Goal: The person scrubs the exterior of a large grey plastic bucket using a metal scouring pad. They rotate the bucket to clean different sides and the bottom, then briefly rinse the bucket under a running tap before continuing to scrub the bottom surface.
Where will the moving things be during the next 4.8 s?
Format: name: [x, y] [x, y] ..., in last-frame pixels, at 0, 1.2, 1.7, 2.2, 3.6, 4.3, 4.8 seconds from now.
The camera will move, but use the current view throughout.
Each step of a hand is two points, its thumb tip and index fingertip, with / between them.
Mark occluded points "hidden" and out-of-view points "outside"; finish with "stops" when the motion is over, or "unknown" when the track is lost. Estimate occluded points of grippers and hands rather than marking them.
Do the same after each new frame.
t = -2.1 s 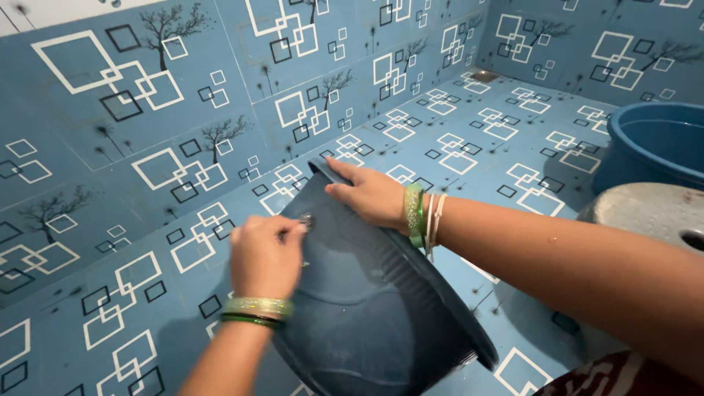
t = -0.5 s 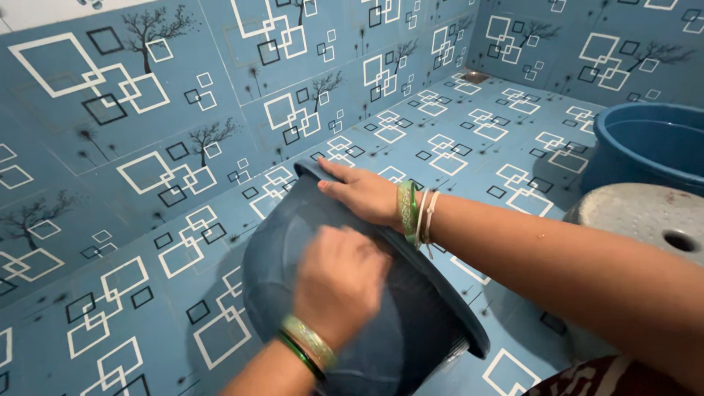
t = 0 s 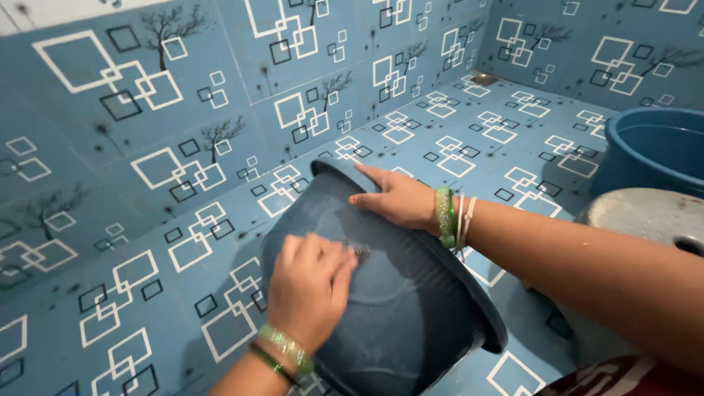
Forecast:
large grey plastic bucket: [374, 286] [371, 296] [370, 278] [356, 286] [379, 300] [375, 298] [375, 294]
metal scouring pad: [352, 253] [320, 248] [327, 283] hidden [315, 223] [335, 293] [306, 287]
left hand: [350, 265]/[348, 258] [315, 259]/[312, 252] [325, 294]/[327, 286] [366, 275]/[358, 272] [323, 228]/[320, 234] [328, 301]/[326, 295] [306, 290]/[300, 288]
right hand: [352, 203]/[352, 166] [331, 214]/[316, 190] [342, 188]/[330, 165] [312, 209]/[306, 177] [327, 191]/[328, 169] [323, 194]/[321, 171] [323, 203]/[316, 176]

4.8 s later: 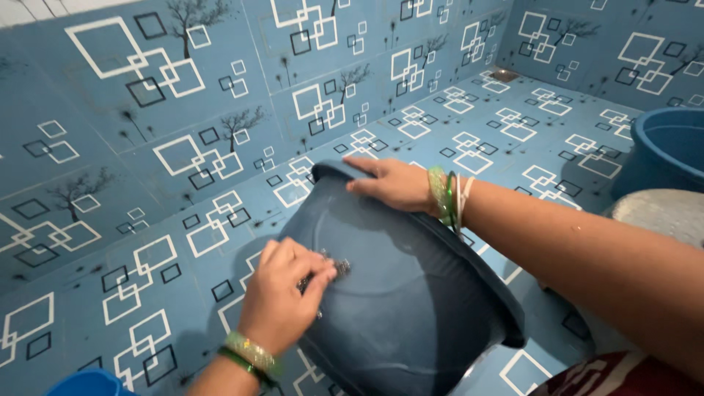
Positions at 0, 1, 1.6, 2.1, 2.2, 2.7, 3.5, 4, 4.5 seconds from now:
large grey plastic bucket: [396, 284] [317, 279] [358, 277] [384, 288] [413, 307] [410, 315] [403, 321] [399, 325] [398, 318]
metal scouring pad: [330, 272] hidden hidden [318, 212] [326, 223] [322, 243] [402, 307] [375, 341] [381, 318]
left hand: [330, 275]/[325, 272] [402, 332]/[391, 328] [384, 263]/[380, 262] [321, 212]/[316, 210] [335, 220]/[331, 217] [331, 238]/[328, 237] [394, 309]/[392, 305] [378, 341]/[374, 339] [375, 324]/[374, 318]
right hand: [350, 191]/[342, 164] [360, 248]/[343, 223] [367, 202]/[361, 168] [353, 205]/[348, 169] [348, 198]/[339, 183] [342, 210]/[340, 189] [333, 215]/[326, 190] [330, 210]/[325, 187] [333, 207]/[331, 186]

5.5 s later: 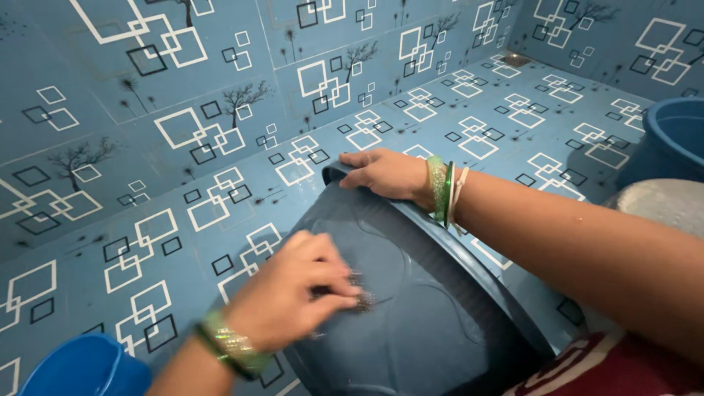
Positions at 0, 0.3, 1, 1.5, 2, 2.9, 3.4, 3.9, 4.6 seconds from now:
metal scouring pad: [350, 293] [375, 296] [315, 237] [326, 228] [318, 231] [317, 261] [308, 240] [334, 233] [326, 219]
left hand: [345, 299]/[342, 290] [361, 296]/[359, 287] [325, 239]/[318, 236] [332, 229]/[328, 226] [323, 237]/[319, 232] [323, 262]/[317, 259] [317, 247]/[307, 245] [351, 240]/[343, 238] [345, 219]/[336, 220]
right hand: [344, 185]/[338, 164] [343, 185]/[339, 164] [342, 200]/[331, 174] [349, 200]/[340, 172] [349, 202]/[341, 173] [353, 200]/[340, 172] [345, 204]/[333, 174] [347, 197]/[338, 172] [351, 193]/[345, 172]

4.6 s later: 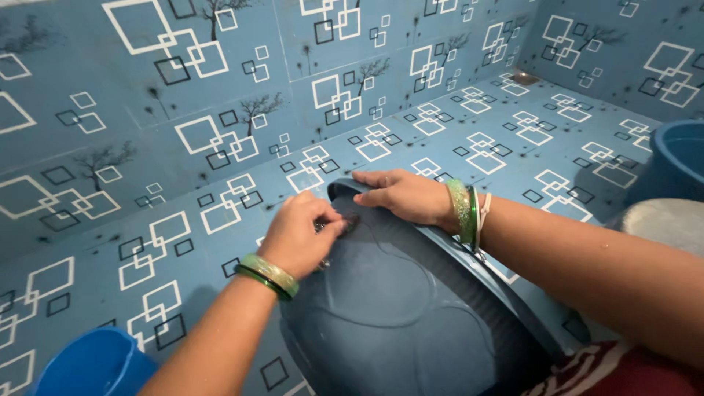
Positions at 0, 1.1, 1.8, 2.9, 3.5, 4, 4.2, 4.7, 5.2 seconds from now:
large grey plastic bucket: [409, 308] [414, 306] [413, 311] [418, 305] [423, 309] [420, 311] [421, 308] [427, 311] [425, 315]
metal scouring pad: [337, 225] [409, 259] hidden [424, 309] [352, 258] [389, 281] [365, 261] [412, 308] [421, 282]
left hand: [355, 226]/[346, 227] [394, 257]/[392, 252] [445, 278]/[449, 272] [406, 309]/[404, 306] [365, 269]/[360, 265] [386, 284]/[382, 278] [373, 267]/[371, 264] [398, 312]/[397, 304] [412, 284]/[411, 275]

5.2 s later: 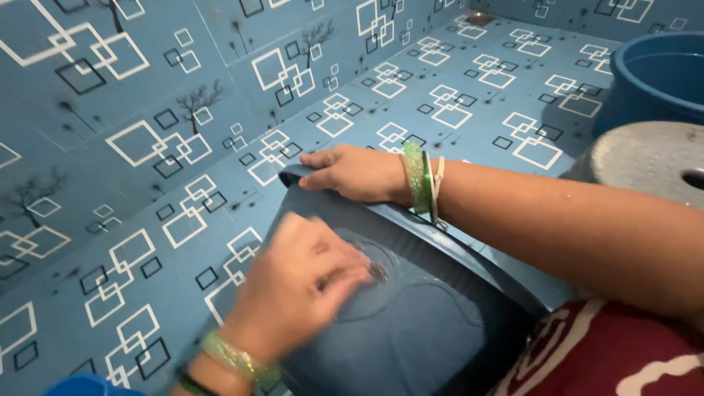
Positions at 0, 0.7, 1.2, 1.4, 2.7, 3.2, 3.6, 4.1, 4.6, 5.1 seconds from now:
large grey plastic bucket: [391, 295] [390, 294] [383, 293] [391, 292] [384, 277] [385, 273] [379, 273] [383, 277] [307, 276] [301, 263]
metal scouring pad: [367, 270] [349, 311] [361, 319] [408, 269] [314, 301] [406, 275] [371, 281] [285, 246] [257, 215] [335, 267]
left hand: [358, 273]/[355, 264] [341, 322]/[333, 315] [365, 321]/[356, 317] [403, 275]/[395, 270] [314, 317]/[312, 309] [387, 278]/[378, 267] [349, 278]/[345, 275] [296, 255]/[291, 250] [269, 223]/[259, 220] [334, 274]/[332, 267]
right hand: [306, 185]/[305, 166] [304, 186]/[302, 163] [307, 180]/[303, 163] [307, 182]/[305, 162] [309, 185]/[299, 160] [308, 184]/[305, 164] [310, 185]/[306, 162] [316, 186]/[313, 164] [351, 249]/[313, 193] [296, 182]/[290, 160]

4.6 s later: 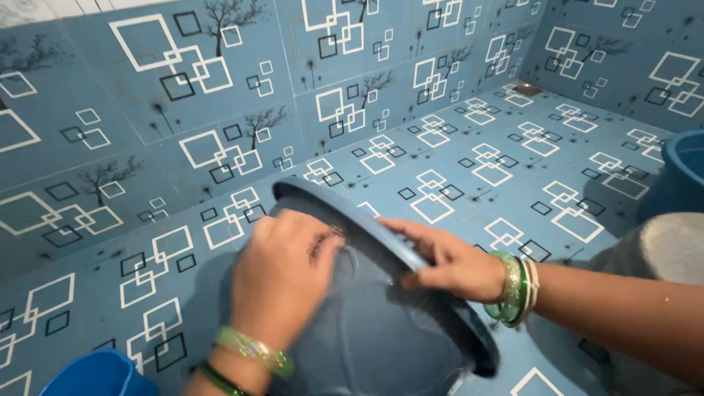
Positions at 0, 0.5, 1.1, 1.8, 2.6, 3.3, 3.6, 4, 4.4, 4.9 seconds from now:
large grey plastic bucket: [357, 303] [350, 289] [361, 290] [371, 289] [366, 288] [371, 288] [375, 290] [368, 283] [369, 284] [360, 280]
metal scouring pad: [328, 236] [390, 300] [360, 255] hidden hidden [377, 232] [374, 223] [369, 210] hidden hidden
left hand: [337, 247]/[328, 242] [387, 306]/[386, 300] [354, 253]/[350, 254] [371, 233]/[365, 236] [406, 282]/[401, 284] [387, 229]/[383, 229] [309, 174]/[303, 176] [380, 239]/[382, 218] [373, 268]/[386, 245] [390, 292]/[398, 267]
right hand: [406, 286]/[373, 226] [363, 213]/[356, 192] [368, 231]/[359, 202] [387, 219]/[372, 198] [383, 215]/[371, 192] [403, 218]/[380, 203] [405, 224]/[383, 207] [393, 202]/[375, 185] [385, 201]/[372, 185] [383, 197]/[372, 177]

